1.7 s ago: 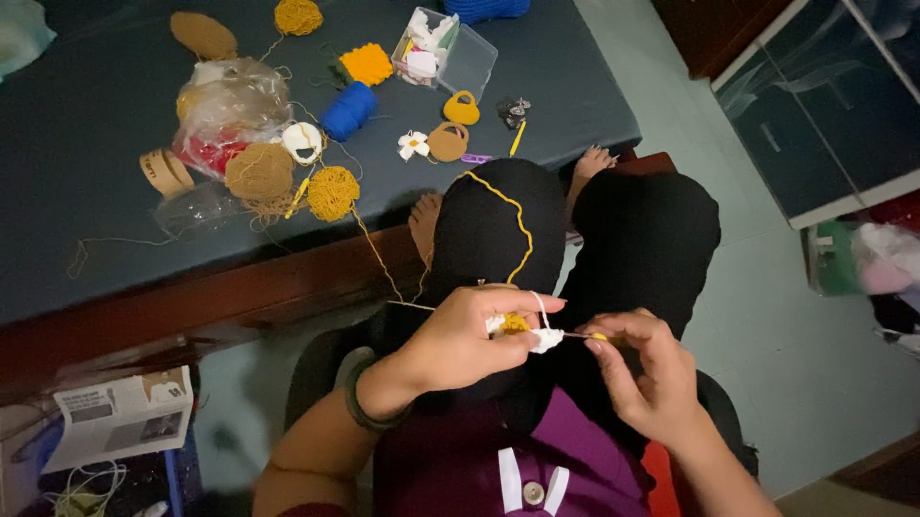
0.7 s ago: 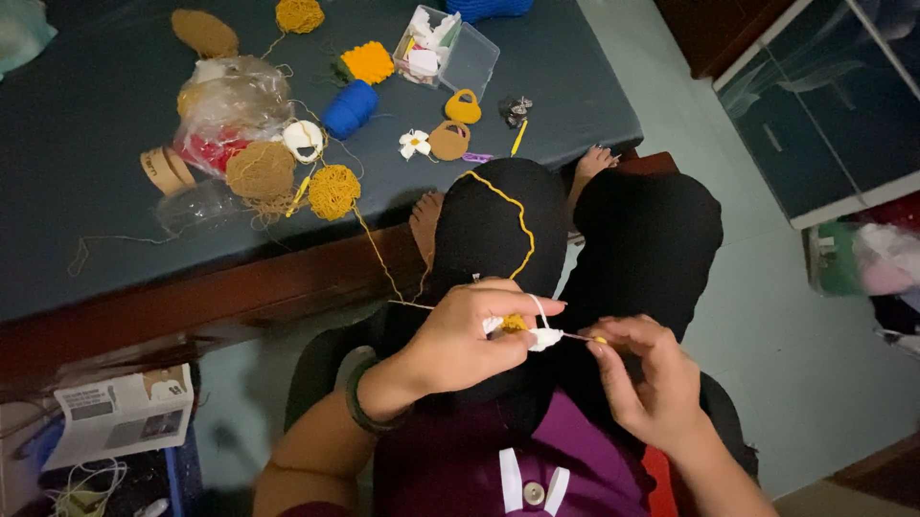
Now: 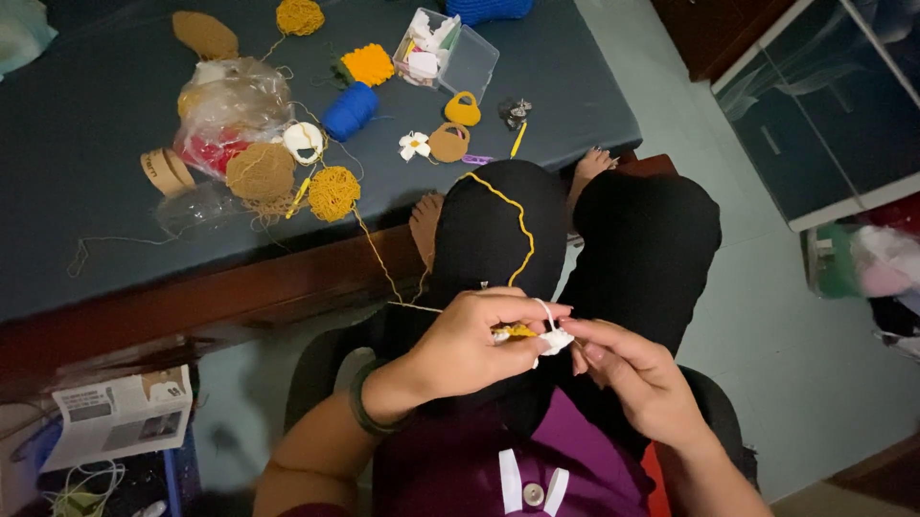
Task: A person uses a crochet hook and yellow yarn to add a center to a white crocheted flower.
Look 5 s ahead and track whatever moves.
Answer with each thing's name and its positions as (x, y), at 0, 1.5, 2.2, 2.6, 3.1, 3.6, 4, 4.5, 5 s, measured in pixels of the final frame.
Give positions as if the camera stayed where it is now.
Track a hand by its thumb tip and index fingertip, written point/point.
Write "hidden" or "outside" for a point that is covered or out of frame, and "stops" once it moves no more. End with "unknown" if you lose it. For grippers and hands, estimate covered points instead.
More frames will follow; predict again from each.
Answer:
white and yellow crocheted flower: (538, 339) (527, 329) (557, 328) (541, 328) (529, 334) (537, 340) (545, 331) (530, 337) (535, 342)
left hand: (542, 342)/(556, 328) (530, 334)/(529, 342) (548, 326)/(577, 293) (544, 328)/(541, 339) (536, 335)/(531, 346) (540, 337)/(560, 326) (548, 330)/(553, 331) (533, 344)/(534, 347) (544, 350)/(572, 312)
right hand: (593, 350)/(561, 325) (598, 347)/(583, 342) (587, 340)/(564, 324) (594, 337)/(586, 327) (599, 349)/(584, 337) (586, 351)/(558, 330) (590, 337)/(587, 322) (599, 344)/(590, 335) (596, 356)/(576, 333)

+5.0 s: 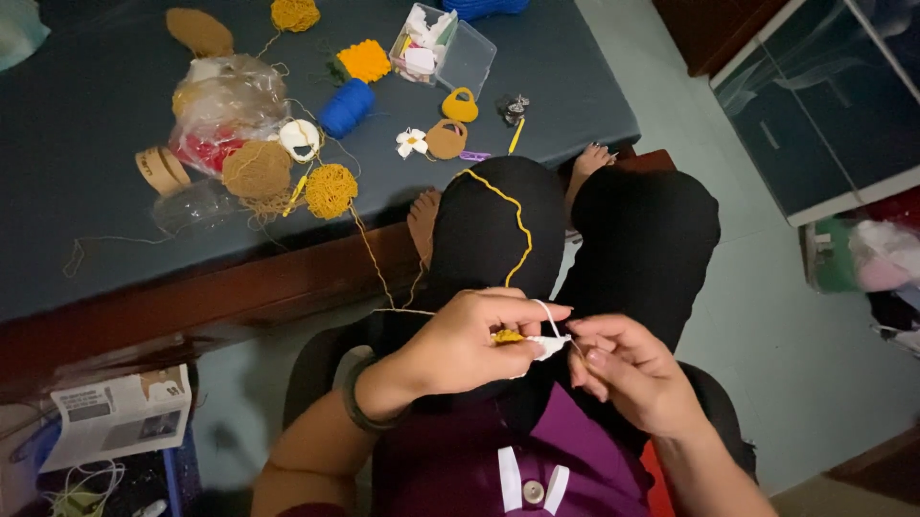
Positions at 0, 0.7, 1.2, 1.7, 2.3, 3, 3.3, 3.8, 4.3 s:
white and yellow crocheted flower: (532, 342) (532, 340) (533, 339) (533, 337) (539, 334) (555, 323) (540, 327) (530, 332) (532, 334)
yellow-handled crochet hook: (578, 348) (574, 340) (575, 339) (580, 338) (583, 333) (575, 326) (574, 321) (578, 338) (596, 338)
left hand: (541, 350)/(569, 311) (546, 345)/(562, 337) (546, 337)/(563, 331) (543, 334)/(564, 318) (548, 333)/(569, 312) (558, 326)/(567, 303) (549, 329)/(550, 335) (537, 332)/(570, 304) (541, 331)/(564, 317)
right hand: (593, 355)/(573, 332) (588, 349)/(564, 332) (606, 354)/(569, 337) (613, 351)/(570, 333) (598, 349)/(570, 328) (581, 331)/(575, 323) (595, 335)/(571, 318) (592, 350)/(570, 328) (616, 350)/(574, 335)

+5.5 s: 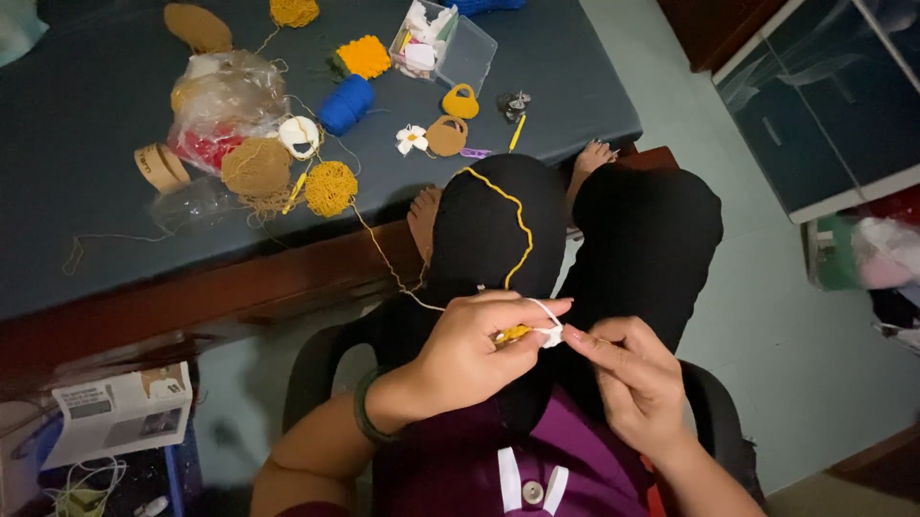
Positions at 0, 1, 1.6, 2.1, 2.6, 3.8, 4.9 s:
white and yellow crocheted flower: (532, 335) (538, 333) (543, 332) (558, 323) (539, 328) (538, 337) (541, 336)
yellow-handled crochet hook: (591, 337) (595, 336) (591, 334) (572, 337) (577, 322) (578, 337) (579, 337)
left hand: (542, 331)/(563, 316) (548, 331)/(565, 316) (551, 331)/(566, 313) (544, 321)/(575, 296) (545, 327)/(561, 309) (555, 336)/(561, 334) (556, 343)/(564, 322)

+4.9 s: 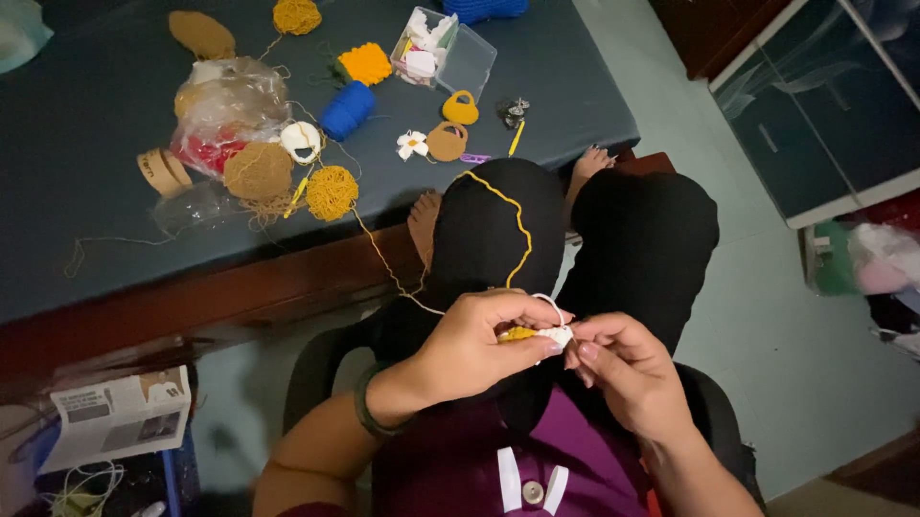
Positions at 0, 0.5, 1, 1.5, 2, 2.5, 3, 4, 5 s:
white and yellow crocheted flower: (539, 336) (534, 334) (535, 335) (539, 338) (532, 332) (533, 334) (539, 336) (568, 324) (535, 329)
yellow-handled crochet hook: (576, 337) (574, 332) (576, 334) (578, 341) (599, 341) (595, 340) (595, 337) (575, 331) (577, 335)
left hand: (554, 344)/(562, 322) (550, 343)/(557, 322) (553, 343)/(558, 327) (554, 347)/(560, 327) (544, 334)/(560, 318) (548, 333)/(562, 323) (550, 330)/(562, 324) (570, 318)/(572, 315) (538, 327)/(561, 309)
right hand: (585, 348)/(574, 337) (593, 347)/(569, 324) (595, 349)/(572, 328) (587, 353)/(568, 330) (618, 348)/(569, 337) (608, 349)/(572, 332) (601, 346)/(574, 327) (586, 336)/(575, 321) (587, 347)/(567, 329)

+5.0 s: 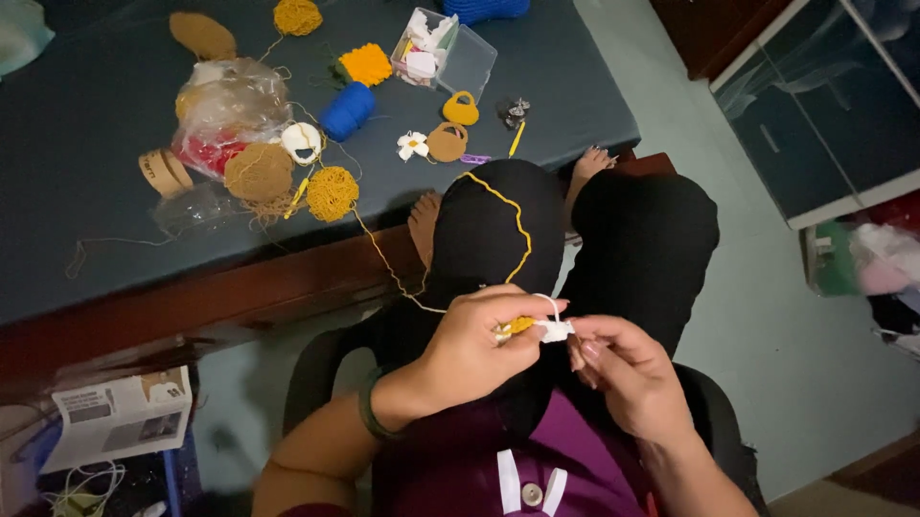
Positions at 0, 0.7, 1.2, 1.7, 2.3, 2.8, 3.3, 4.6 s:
white and yellow crocheted flower: (535, 329) (532, 330) (535, 333) (537, 335) (540, 336) (560, 333) (535, 334) (535, 339)
yellow-handled crochet hook: (576, 335) (598, 340) (592, 336) (593, 335) (591, 335) (583, 331) (581, 331) (598, 343)
right hand: (586, 347)/(566, 329) (614, 342)/(570, 335) (608, 344)/(573, 329) (602, 345)/(572, 329) (597, 346)/(573, 328) (585, 340)/(578, 330) (599, 346)/(573, 326) (617, 348)/(571, 337)

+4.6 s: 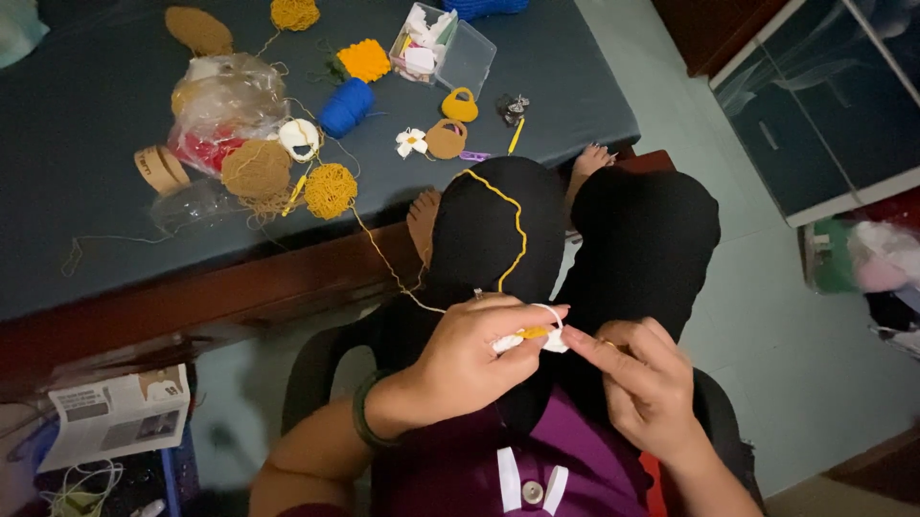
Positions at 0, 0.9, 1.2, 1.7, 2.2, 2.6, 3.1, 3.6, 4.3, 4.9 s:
white and yellow crocheted flower: (535, 337) (568, 331) (540, 329) (530, 330) (535, 335) (537, 337) (538, 339) (543, 339) (538, 323) (531, 317)
yellow-handled crochet hook: (598, 342) (581, 338) (578, 334) (579, 333) (578, 343) (600, 342) (596, 343) (592, 342) (584, 339) (575, 334)
left hand: (536, 338)/(559, 325) (552, 327)/(574, 307) (546, 331)/(563, 301) (526, 331)/(560, 300) (533, 337)/(559, 318) (536, 337)/(561, 318) (537, 341)/(559, 322) (537, 339)/(562, 319) (543, 327)/(563, 301) (542, 323)/(557, 295)
right hand: (617, 347)/(571, 335) (586, 341)/(574, 331) (584, 340)/(574, 328) (600, 350)/(569, 329) (593, 351)/(565, 331) (625, 348)/(572, 338) (613, 355)/(571, 338) (601, 353)/(573, 334) (591, 346)/(585, 312) (580, 346)/(574, 330)

